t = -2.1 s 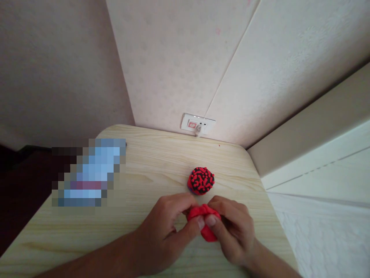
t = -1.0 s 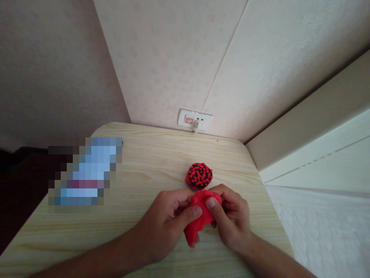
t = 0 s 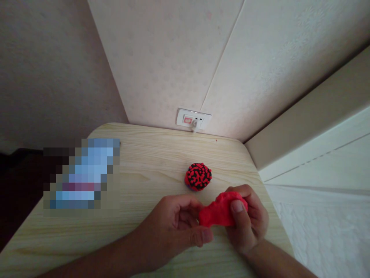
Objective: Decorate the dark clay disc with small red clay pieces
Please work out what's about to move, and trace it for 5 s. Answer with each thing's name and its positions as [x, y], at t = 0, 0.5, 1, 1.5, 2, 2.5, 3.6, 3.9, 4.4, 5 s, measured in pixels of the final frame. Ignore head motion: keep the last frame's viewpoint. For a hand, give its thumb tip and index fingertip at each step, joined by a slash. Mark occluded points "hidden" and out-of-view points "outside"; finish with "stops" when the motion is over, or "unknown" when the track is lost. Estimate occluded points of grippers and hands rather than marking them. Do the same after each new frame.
red clay piece: [223, 210] [221, 216] [219, 215] [213, 222] [206, 207] [203, 208] [201, 202] [200, 206] [203, 198] [201, 196]
left hand: [220, 240]/[208, 222] [220, 249]/[202, 245] [204, 225]/[198, 236] [208, 237]/[199, 249] [190, 200]/[181, 224] [195, 196]/[192, 206] [205, 216]/[201, 199] [202, 212]/[202, 215] [203, 199]/[205, 201] [193, 196]/[197, 195]
right hand: [234, 199]/[227, 204] [235, 200]/[226, 208] [213, 210]/[215, 203] [211, 208]/[213, 210] [221, 195]/[213, 205] [210, 200]/[218, 215] [203, 214]/[203, 219] [206, 206]/[209, 225] [214, 198]/[213, 187] [201, 211]/[202, 185]

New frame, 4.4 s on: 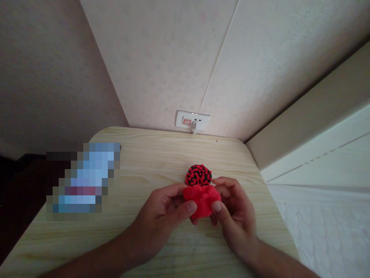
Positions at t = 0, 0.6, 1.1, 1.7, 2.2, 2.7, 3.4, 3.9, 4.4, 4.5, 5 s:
red clay piece: [202, 201] [201, 199] [192, 192] [188, 188] [189, 190] [190, 192] [193, 188] [196, 200] [192, 195] [190, 197] [191, 201]
left hand: [203, 202]/[205, 204] [193, 199]/[197, 198] [194, 193]/[193, 189] [193, 193]/[187, 182] [184, 190]/[181, 169] [189, 193]/[194, 185] [197, 201]/[189, 176] [195, 201]/[195, 196] [191, 196]/[187, 192] [189, 191]/[189, 198] [189, 189]/[188, 198]
right hand: [214, 200]/[213, 189] [201, 215]/[202, 187] [200, 203]/[188, 199] [184, 201]/[196, 174] [192, 199]/[192, 204] [194, 199]/[189, 197] [194, 195]/[199, 199] [201, 187]/[200, 209] [181, 222]/[188, 208] [183, 224]/[188, 214] [198, 195]/[193, 215]

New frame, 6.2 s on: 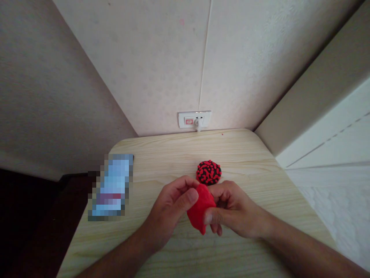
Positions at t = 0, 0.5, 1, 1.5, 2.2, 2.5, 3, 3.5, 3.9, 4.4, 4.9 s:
red clay piece: [201, 208] [203, 209] [205, 217] [203, 212] [207, 222] [199, 217] [202, 211] [200, 211] [200, 205] [202, 205] [205, 213]
left hand: [199, 189]/[204, 195] [200, 189]/[200, 199] [201, 191]/[196, 205] [196, 186]/[197, 200] [199, 188]/[198, 207] [199, 188]/[196, 205] [200, 189]/[202, 205] [198, 189]/[199, 207] [205, 191]/[209, 199] [204, 192]/[206, 201] [211, 197]/[215, 204]
right hand: [201, 220]/[203, 223] [205, 194]/[211, 216] [199, 201]/[214, 218] [203, 192]/[215, 212] [203, 195]/[216, 216] [197, 208]/[210, 220] [202, 190]/[213, 210] [204, 195]/[210, 220] [206, 191]/[207, 222] [209, 187]/[210, 217] [206, 187]/[211, 211]

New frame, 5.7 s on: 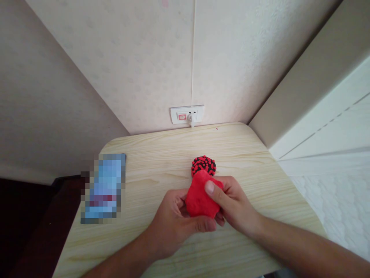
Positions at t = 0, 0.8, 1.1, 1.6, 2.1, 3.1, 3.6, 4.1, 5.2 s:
red clay piece: [203, 196] [198, 176] [196, 175] [182, 169] [178, 165] [164, 165] [148, 165] hidden [147, 170]
left hand: [226, 226]/[220, 216] [207, 191]/[212, 197] [200, 186]/[209, 203] [172, 157]/[181, 171] [165, 148]/[172, 165] [144, 140]/[159, 157] [133, 145]/[165, 137] unknown
right hand: [204, 183]/[209, 211] [197, 183]/[202, 192] [194, 181]/[201, 191] [175, 169]/[184, 179] [177, 141]/[179, 164] [162, 138]/[172, 161] [133, 170]/[137, 142] unknown

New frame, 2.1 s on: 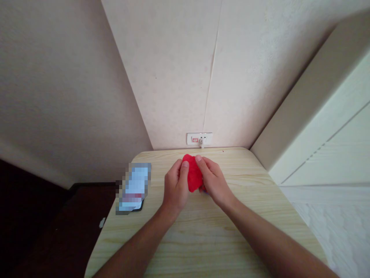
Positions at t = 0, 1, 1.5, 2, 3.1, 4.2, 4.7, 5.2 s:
red clay piece: [194, 173] [184, 172] [171, 172] hidden [170, 176] [181, 162] [178, 166] [171, 179]
left hand: [187, 160]/[189, 173] [172, 154]/[181, 166] [163, 157]/[184, 153] unknown
right hand: [195, 156]/[194, 173] [184, 153]/[189, 170] [162, 174]/[165, 155] unknown

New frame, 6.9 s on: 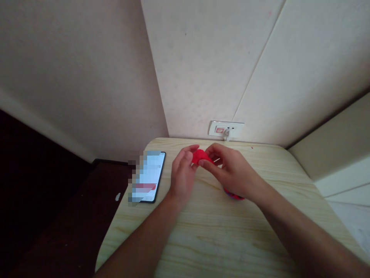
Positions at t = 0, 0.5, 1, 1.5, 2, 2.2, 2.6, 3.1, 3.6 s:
red clay piece: [201, 157] [211, 164] [211, 161] [205, 160] [204, 168] [204, 170] [202, 166] [203, 159] [205, 158]
left hand: [190, 149]/[198, 147] [213, 160]/[212, 157] [210, 158]/[208, 151] [206, 155]/[206, 150] [210, 158]/[209, 165] [210, 161]/[209, 160] [205, 160]/[202, 157] [205, 153]/[203, 152] [207, 156]/[202, 152]
right hand: [199, 162]/[202, 164] [207, 162]/[216, 170] [209, 156]/[217, 167] [209, 161]/[207, 161] [205, 173]/[209, 166] [206, 177]/[200, 158] [205, 171]/[201, 164] [206, 164]/[202, 156] [207, 155]/[203, 159]

